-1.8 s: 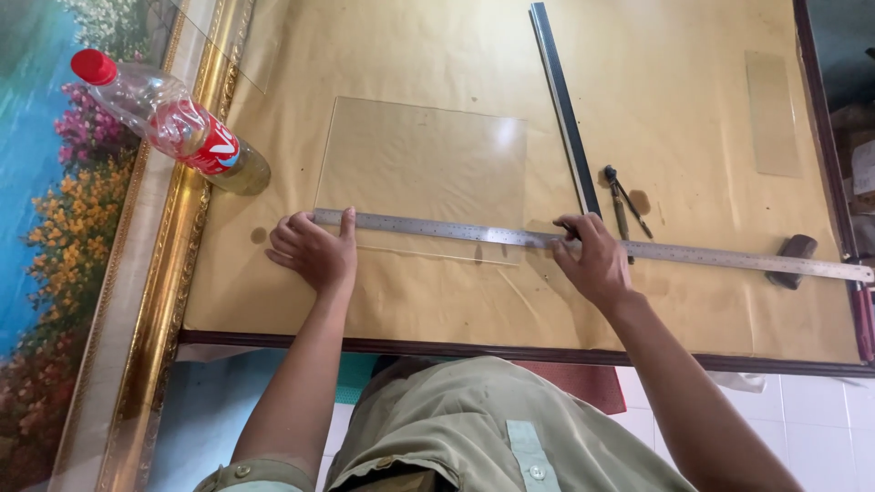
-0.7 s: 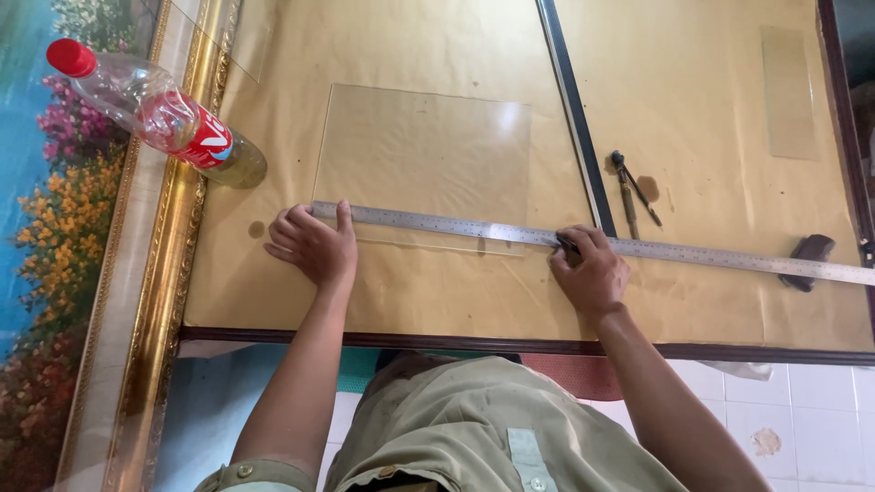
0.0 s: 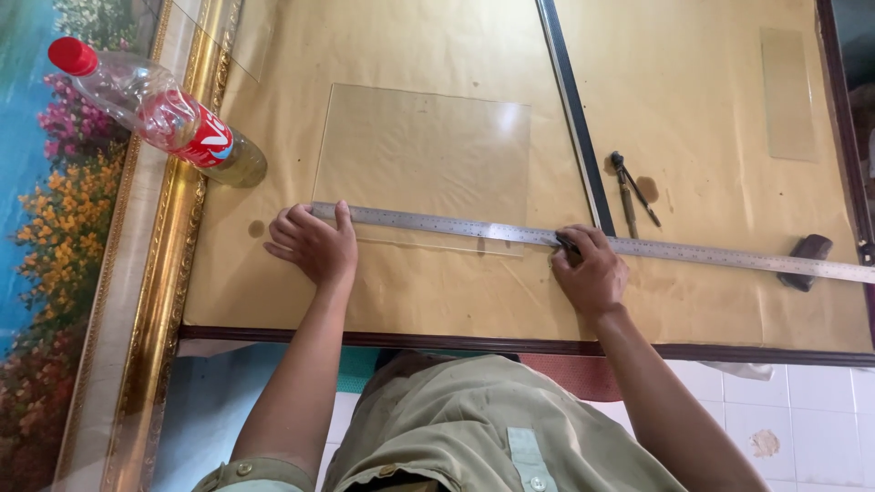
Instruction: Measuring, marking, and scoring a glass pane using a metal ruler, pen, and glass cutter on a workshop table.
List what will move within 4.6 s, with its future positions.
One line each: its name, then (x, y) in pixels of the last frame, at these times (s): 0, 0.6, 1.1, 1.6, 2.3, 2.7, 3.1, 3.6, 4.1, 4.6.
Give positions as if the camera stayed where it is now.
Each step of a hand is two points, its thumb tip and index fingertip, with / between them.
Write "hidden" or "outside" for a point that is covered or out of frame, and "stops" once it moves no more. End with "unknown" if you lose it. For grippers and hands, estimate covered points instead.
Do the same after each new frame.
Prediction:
long steel ruler: (596, 243) (596, 243) (598, 243) (595, 243) (593, 242) (592, 243) (593, 243) (593, 241) (594, 200) (588, 122)
black pen: (567, 245) (566, 244) (584, 196) (555, 209) (551, 211) (550, 213) (551, 214) (587, 223) (598, 207) (592, 128)
left hand: (340, 209)/(307, 212) (338, 210)/(307, 212) (341, 210)/(308, 212) (339, 210)/(307, 213) (339, 211)/(309, 212) (340, 211)/(308, 212) (340, 212)/(308, 213) (339, 211)/(308, 212) (352, 172)/(312, 163) (362, 112)/(316, 102)
right hand: (560, 252)/(561, 236) (561, 253)/(559, 236) (606, 176)/(558, 184) (533, 202)/(535, 211) (527, 206)/(532, 217) (527, 207)/(532, 217) (527, 208)/(534, 219) (561, 230)/(555, 218) (586, 218)/(574, 195) (583, 141)/(574, 119)

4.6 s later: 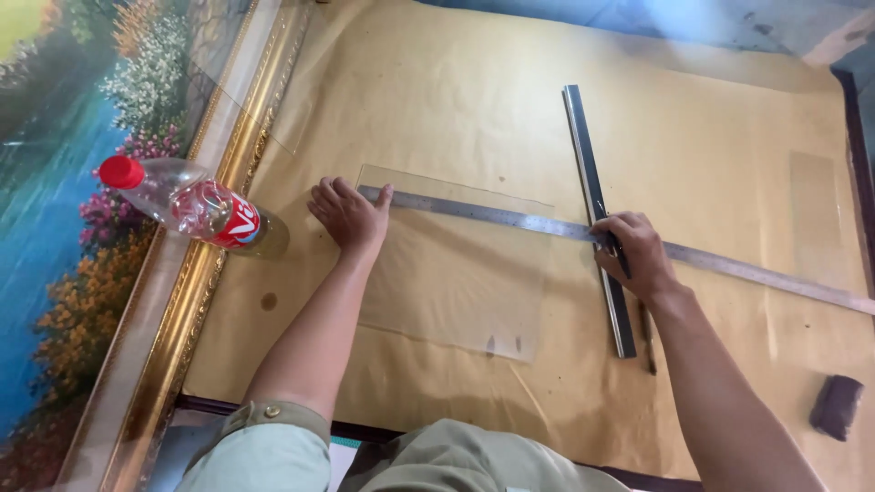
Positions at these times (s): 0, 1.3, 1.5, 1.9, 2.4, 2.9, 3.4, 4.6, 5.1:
long steel ruler: (607, 238) (608, 242) (608, 241) (606, 241) (608, 241) (606, 237) (721, 246) (709, 301) (709, 301)
black pen: (611, 243) (578, 195) (576, 196) (571, 195) (577, 194) (667, 243) (771, 269) (632, 333) (591, 336)
black straightedge bar: (597, 212) (597, 212) (597, 212) (597, 212) (597, 212) (597, 212) (597, 212) (585, 202) (539, 204)
left hand: (385, 194)/(342, 183) (386, 184)/(353, 180) (385, 184)/(352, 180) (385, 184)/(352, 180) (385, 184)/(353, 180) (426, 195)/(400, 187) (623, 269)/(611, 222) (472, 323)/(472, 270) (469, 304)/(455, 253)
right hand: (601, 252)/(593, 232) (560, 193)/(552, 199) (558, 195)/(551, 201) (554, 195)/(549, 201) (562, 193)/(555, 200) (650, 255)/(654, 241) (751, 273)/(756, 267) (607, 336)/(626, 332) (564, 341)/(583, 332)

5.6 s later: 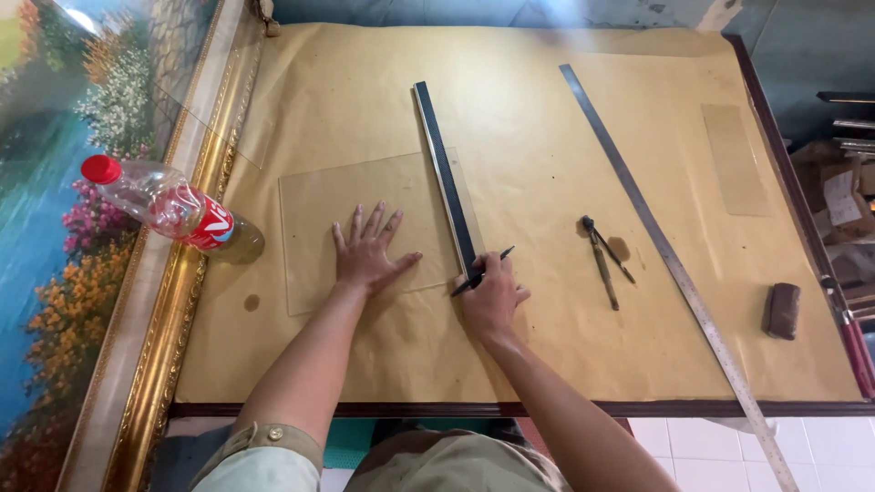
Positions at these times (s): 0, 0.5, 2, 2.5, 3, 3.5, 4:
black pen: (483, 272) (477, 291) (484, 282) stops
left hand: (419, 255)/(401, 214) (414, 214)/(390, 209) (446, 219)/(434, 179) stops
right hand: (461, 280)/(476, 270) (452, 312)/(468, 283) (454, 309)/(470, 284) stops

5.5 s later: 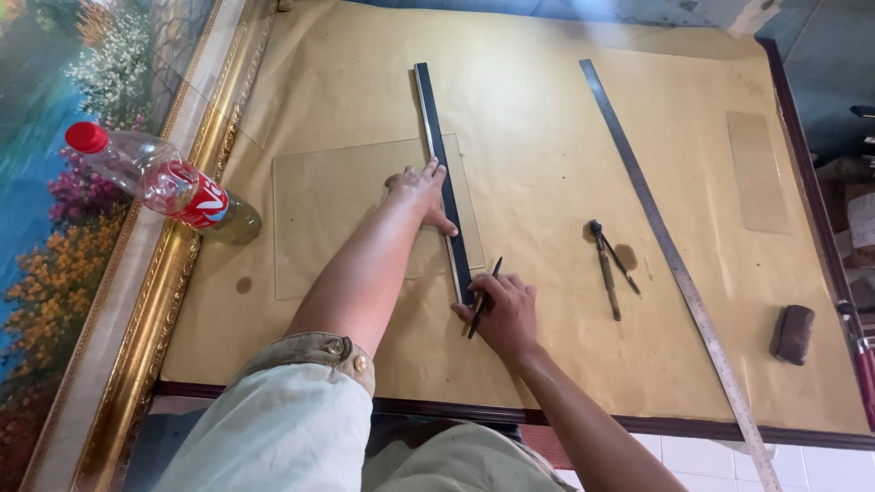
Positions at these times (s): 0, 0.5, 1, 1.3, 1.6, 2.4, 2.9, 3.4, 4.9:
black pen: (485, 298) (484, 299) (484, 299) (514, 285) stops
thin black oil swab with round head: (615, 257) (615, 257) (615, 257) (615, 257) (615, 257) (486, 268) (455, 155) (453, 194) (537, 228)
brass-handled glass cutter: (608, 279) (608, 279) (608, 279) (608, 279) (608, 279) (608, 279) (608, 279) (608, 279) (518, 253)
left hand: (459, 235)/(441, 170) (459, 236)/(441, 170) (458, 242)/(440, 170) (460, 242)/(442, 168) (460, 239)/(443, 167) (458, 239)/(441, 168) (455, 237)/(440, 165) (448, 218)/(442, 163) (458, 240)/(441, 168)
right hand: (453, 308)/(472, 291) (453, 309)/(473, 293) (452, 308)/(473, 293) (500, 298)/(499, 279) (584, 273)/(576, 248) (493, 288)/(490, 271) (461, 169)/(459, 161) (454, 219)/(456, 198) (515, 259)/(512, 241)

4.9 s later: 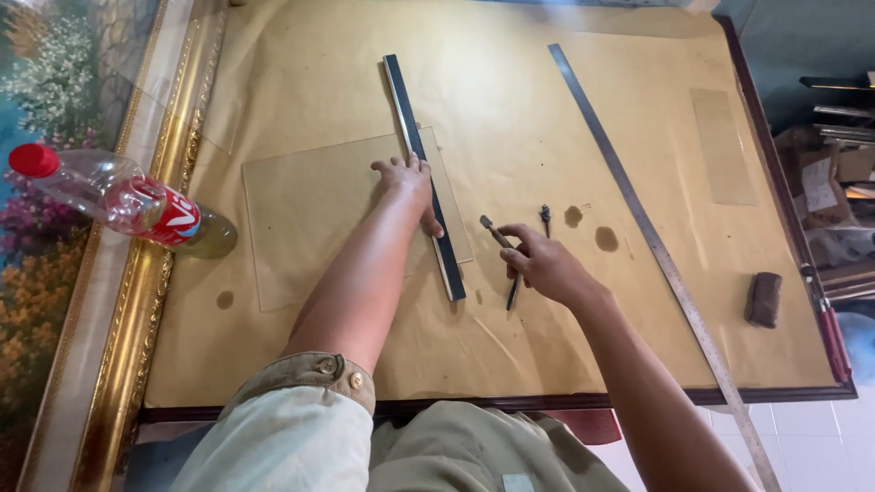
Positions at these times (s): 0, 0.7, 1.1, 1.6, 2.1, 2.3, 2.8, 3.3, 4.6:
brass-handled glass cutter: (507, 246) (455, 212) (422, 126) (458, 231) (473, 256) (461, 234) (422, 128) stops
left hand: (446, 237)/(422, 165) (440, 238)/(421, 164) (438, 230)/(417, 163) (434, 213)/(423, 162) (440, 236)/(420, 164) stops
right hand: (507, 254)/(502, 236) (446, 206)/(448, 210) (425, 119)/(427, 121) (447, 223)/(452, 227) (468, 255)/(468, 256) (455, 232)/(454, 236) (426, 119)/(426, 122) (425, 118)/(425, 119) (423, 111)/(424, 116)

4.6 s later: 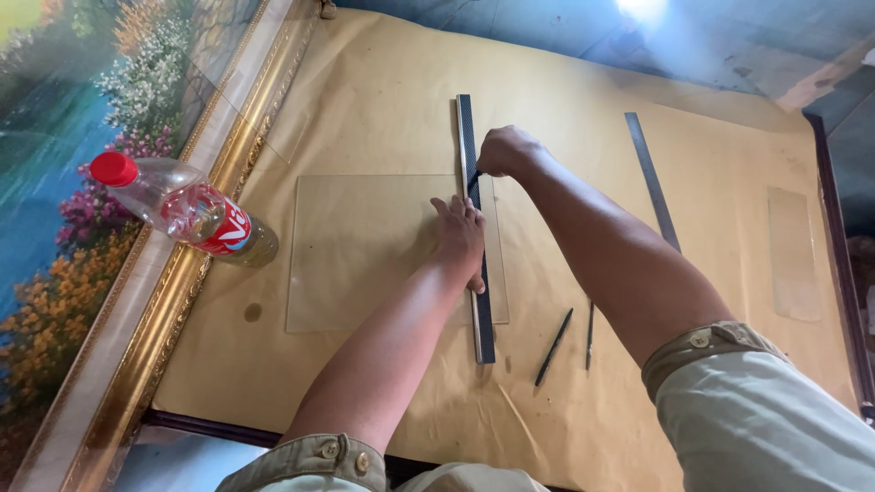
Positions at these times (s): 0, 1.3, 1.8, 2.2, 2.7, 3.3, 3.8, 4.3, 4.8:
black straightedge bar: (474, 225) (475, 224) (475, 225) (475, 232) (545, 211) (550, 221) stops
rectangular clear glass pane: (395, 251) (395, 251) (395, 251) (395, 251) (394, 247) (394, 244) (390, 248) (382, 239) (391, 255)
brass-handled glass cutter: (481, 169) (495, 266) (519, 337) (497, 312) (594, 296) stops
left hand: (486, 292)/(476, 217) (482, 296)/(480, 220) (482, 295)/(479, 221) (452, 282)/(426, 240) (346, 300)/(305, 279) (313, 278)/(277, 283) (282, 295)/(289, 273) (305, 284)/(305, 267) (359, 300)/(357, 337)
right hand: (492, 161)/(491, 164) (491, 270)/(493, 268) (522, 347)/(526, 354) (469, 350)/(497, 341) (573, 320)/(598, 317) (496, 297)/(513, 279) (510, 295)/(507, 291) (519, 295)/(517, 285) (538, 300)/(543, 292)

